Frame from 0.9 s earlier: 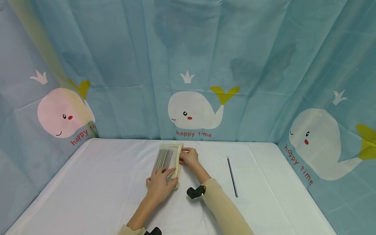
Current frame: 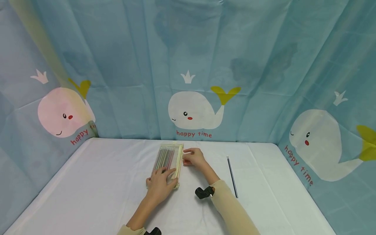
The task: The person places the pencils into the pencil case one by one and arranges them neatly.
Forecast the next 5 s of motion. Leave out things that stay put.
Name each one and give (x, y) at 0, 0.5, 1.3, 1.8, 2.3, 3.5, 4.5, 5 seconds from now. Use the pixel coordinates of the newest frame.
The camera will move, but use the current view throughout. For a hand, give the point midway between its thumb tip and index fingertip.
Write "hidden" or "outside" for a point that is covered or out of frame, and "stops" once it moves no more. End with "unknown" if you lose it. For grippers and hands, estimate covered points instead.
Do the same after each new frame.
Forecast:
right hand: (179, 155) (188, 156) (203, 156) (212, 156) (217, 157) (226, 165) (226, 164) (224, 163)

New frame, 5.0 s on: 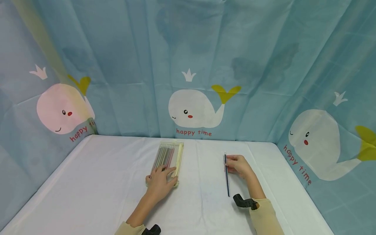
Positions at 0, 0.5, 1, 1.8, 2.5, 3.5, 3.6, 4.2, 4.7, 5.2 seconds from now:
dark blue pencil: (227, 174) (225, 173) (222, 172) (210, 171) (202, 169) (191, 167) (189, 167) (183, 163) (180, 164) hidden
right hand: (223, 161) (221, 161) (218, 159) (206, 157) (197, 156) (186, 154) (185, 154) (181, 151) (178, 152) (177, 153)

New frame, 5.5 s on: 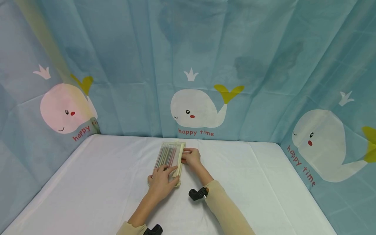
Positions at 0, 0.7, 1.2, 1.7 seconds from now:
right hand: (177, 153) (178, 153) (187, 156) (200, 157)

